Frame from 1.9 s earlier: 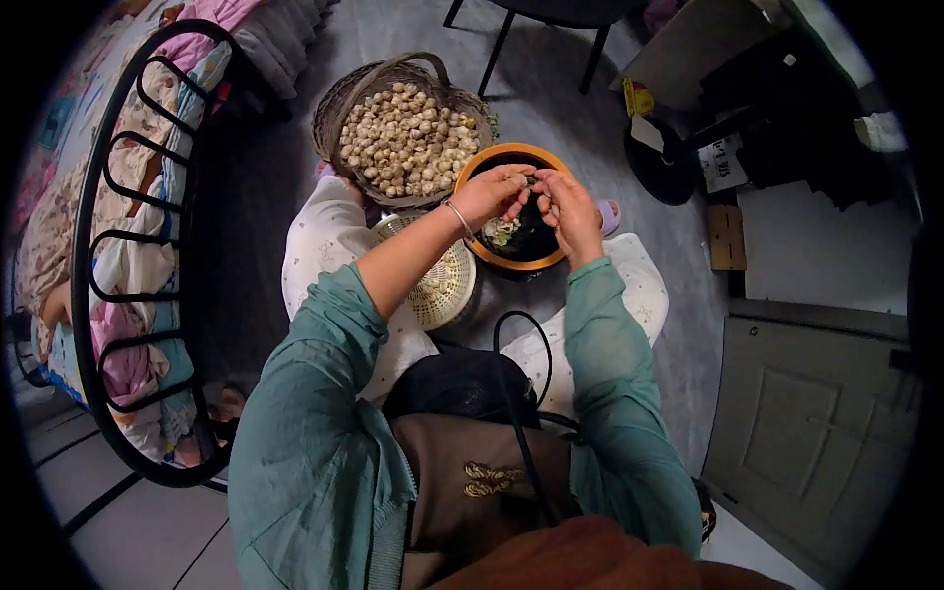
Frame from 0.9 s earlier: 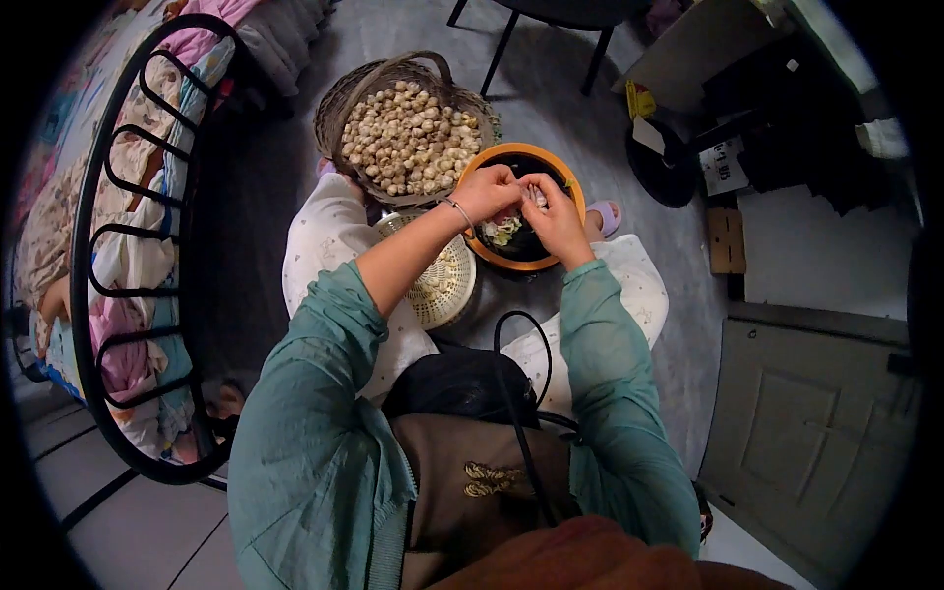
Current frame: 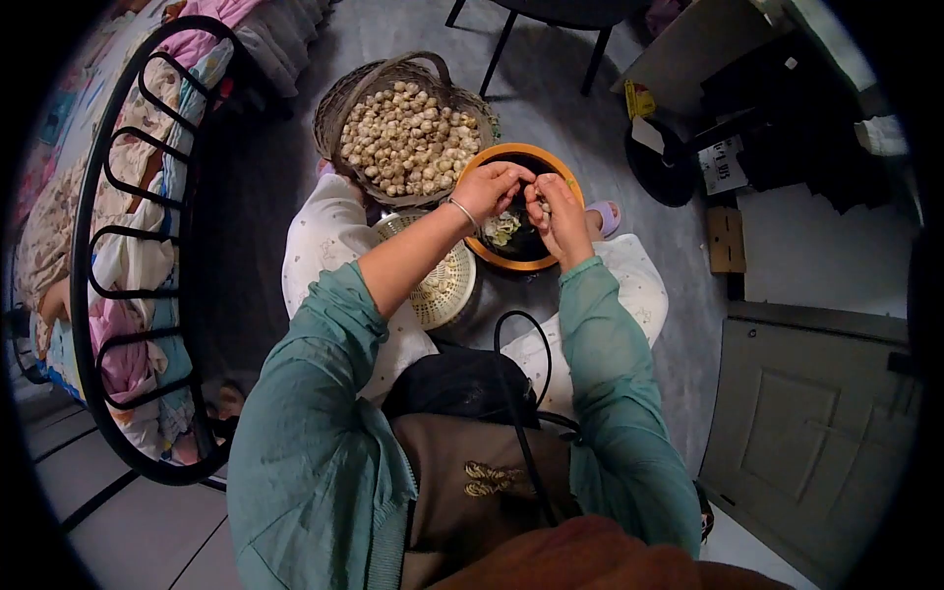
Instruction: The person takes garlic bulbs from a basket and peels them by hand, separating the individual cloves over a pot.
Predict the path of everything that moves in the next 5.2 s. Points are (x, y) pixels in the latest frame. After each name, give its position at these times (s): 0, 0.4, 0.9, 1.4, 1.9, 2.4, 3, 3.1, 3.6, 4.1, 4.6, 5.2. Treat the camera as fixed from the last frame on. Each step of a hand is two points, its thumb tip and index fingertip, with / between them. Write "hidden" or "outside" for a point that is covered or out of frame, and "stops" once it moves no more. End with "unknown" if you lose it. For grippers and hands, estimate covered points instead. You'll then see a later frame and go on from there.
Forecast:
partly peeled garlic cloves: (543, 205) (521, 184) (551, 199) (537, 209) (514, 195) (523, 200) (523, 207) (526, 207) (514, 195) (518, 209) (528, 194) (521, 201)
left hand: (519, 168)/(529, 174) (521, 175)/(525, 167) (521, 188)/(526, 179) (524, 180)/(534, 194) (506, 178)/(519, 181) (523, 181)/(524, 189) (525, 177)/(530, 198) (528, 179)/(531, 196) (507, 168)/(519, 187) (517, 177)/(526, 191) (534, 190)/(527, 199) (519, 171)/(522, 200)
right hand: (541, 179)/(535, 176) (525, 182)/(520, 176) (560, 168)/(550, 182) (542, 179)/(536, 186) (503, 182)/(498, 180) (523, 179)/(519, 170) (526, 179)/(518, 171) (532, 178)/(521, 175) (497, 200)/(502, 174) (520, 185)/(516, 188) (538, 174)/(522, 173) (522, 186)/(513, 175)

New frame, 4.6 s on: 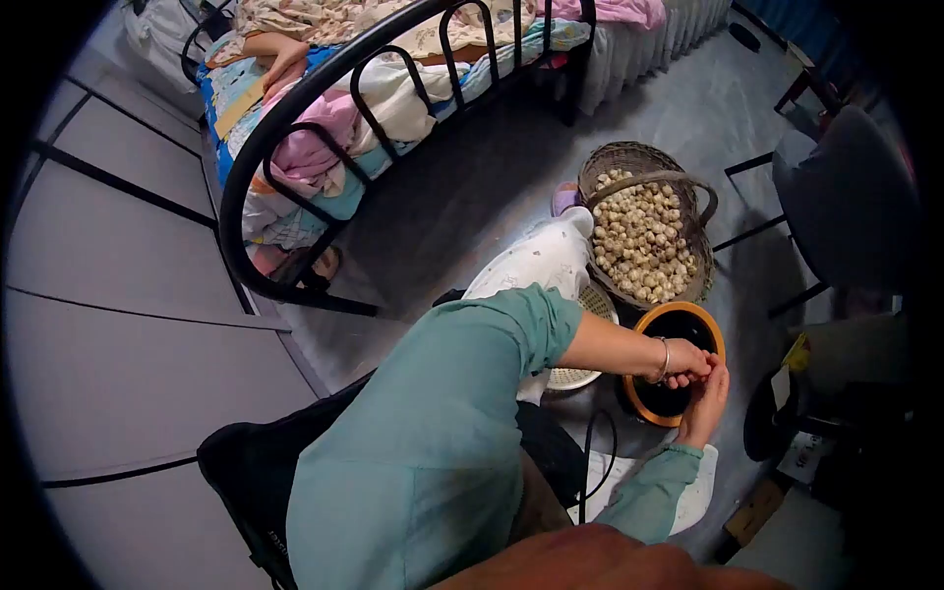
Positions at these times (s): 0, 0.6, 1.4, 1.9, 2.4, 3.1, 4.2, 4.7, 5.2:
partly peeled garlic cloves: (704, 370) (695, 369) (695, 375) (697, 370) (686, 365) (686, 352) (692, 347) (695, 356) (710, 362)
left hand: (710, 371)/(701, 373) (713, 350)/(698, 370) (713, 358)/(699, 373) (713, 356)/(710, 371) (697, 342)/(700, 351) (699, 333)/(701, 342) (702, 327)/(706, 339) (706, 337)/(708, 347) (716, 358)/(711, 355)
right hand: (722, 364)/(711, 351) (706, 362)/(705, 347) (716, 363)/(705, 348) (708, 362)/(706, 349) (679, 363)/(706, 342) (693, 358)/(697, 346) (694, 359)/(703, 351) (720, 369)/(726, 357) (709, 366)/(719, 360)

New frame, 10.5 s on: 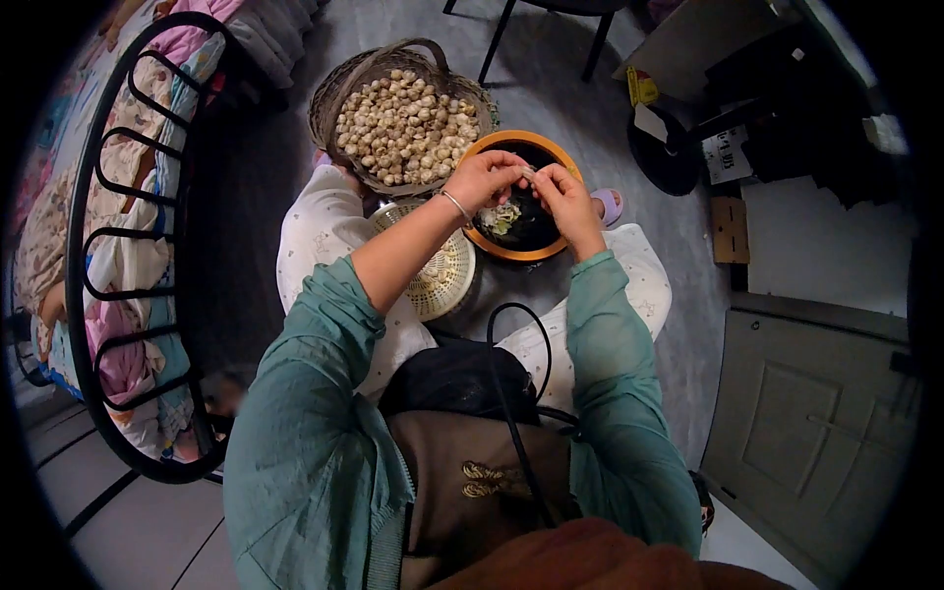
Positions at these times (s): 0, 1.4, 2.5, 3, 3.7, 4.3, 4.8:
whole garlic bulb: hidden hidden hidden hidden (477, 113) (513, 180) (523, 183)
left hand: (521, 166)/(526, 167) (463, 236)/(463, 240) (448, 173)/(441, 161) (453, 158)/(447, 140) (471, 94)/(484, 93) (510, 174)/(516, 169) (517, 178)/(513, 171)
right hand: (535, 171)/(535, 182) (548, 170)/(542, 171) (523, 183)/(519, 184) (517, 186)/(513, 187) (528, 172)/(531, 165) (512, 187)/(515, 165) (519, 186)/(522, 168)

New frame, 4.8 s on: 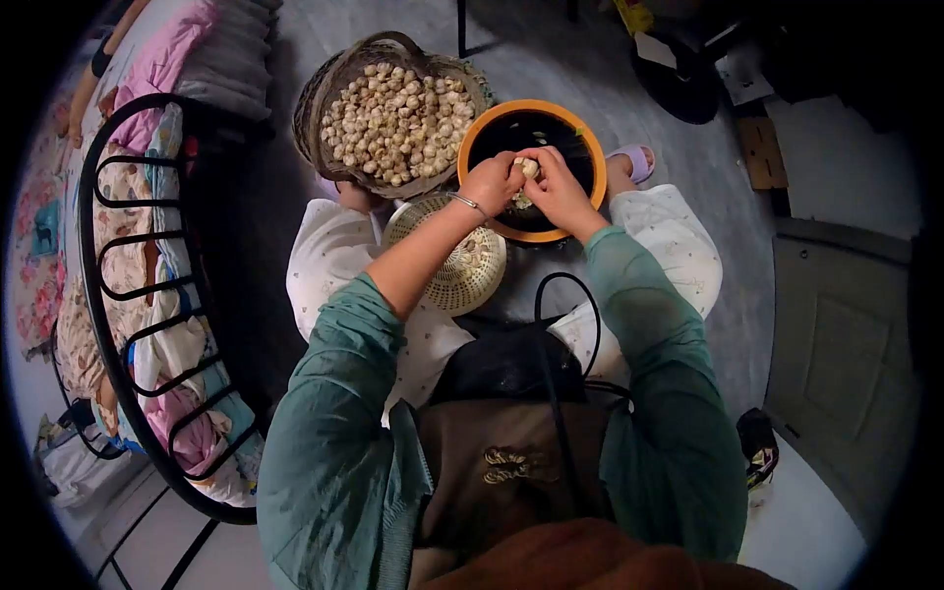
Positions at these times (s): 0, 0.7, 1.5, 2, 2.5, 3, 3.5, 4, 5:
whole garlic bulb: (528, 168) (525, 166) (529, 159) (524, 163) (529, 159) (527, 153) (533, 148) (533, 149) (524, 161)
left hand: (520, 163)/(516, 154) (508, 152)/(520, 157) (523, 151)/(519, 153) (512, 145)/(512, 152) (503, 142)/(509, 140) (522, 147)/(522, 166) (510, 133)/(515, 153) (520, 145)/(519, 160) (514, 139)/(509, 153)
right hand: (523, 175)/(522, 153) (532, 167)/(524, 146) (533, 157)/(524, 140) (529, 159)/(519, 140) (531, 160)/(526, 138) (529, 158)/(527, 137) (537, 150)/(540, 133) (542, 147)/(540, 136) (541, 150)/(522, 145)

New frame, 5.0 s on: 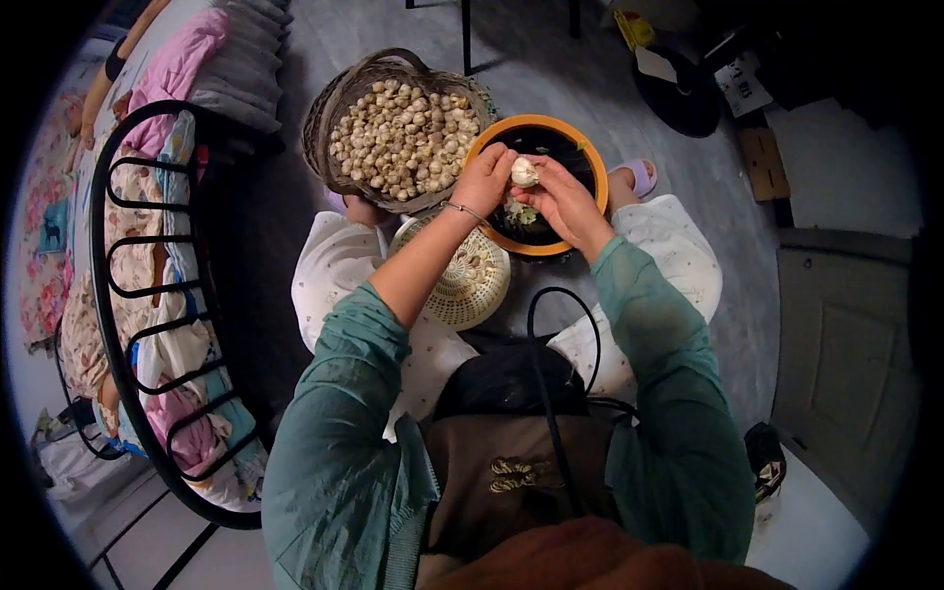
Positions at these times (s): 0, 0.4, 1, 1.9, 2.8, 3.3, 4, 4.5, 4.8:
whole garlic bulb: (525, 173) (532, 169) (535, 166) (528, 172) (536, 166) (537, 160) (541, 163) (541, 162) (532, 172)
left hand: (516, 151)/(511, 166) (513, 156)/(514, 167) (527, 156)/(525, 166) (519, 150)/(531, 171) (523, 151)/(526, 179) (536, 168)/(533, 174) (521, 153)/(519, 171) (522, 158)/(515, 168) (529, 151)/(532, 183)

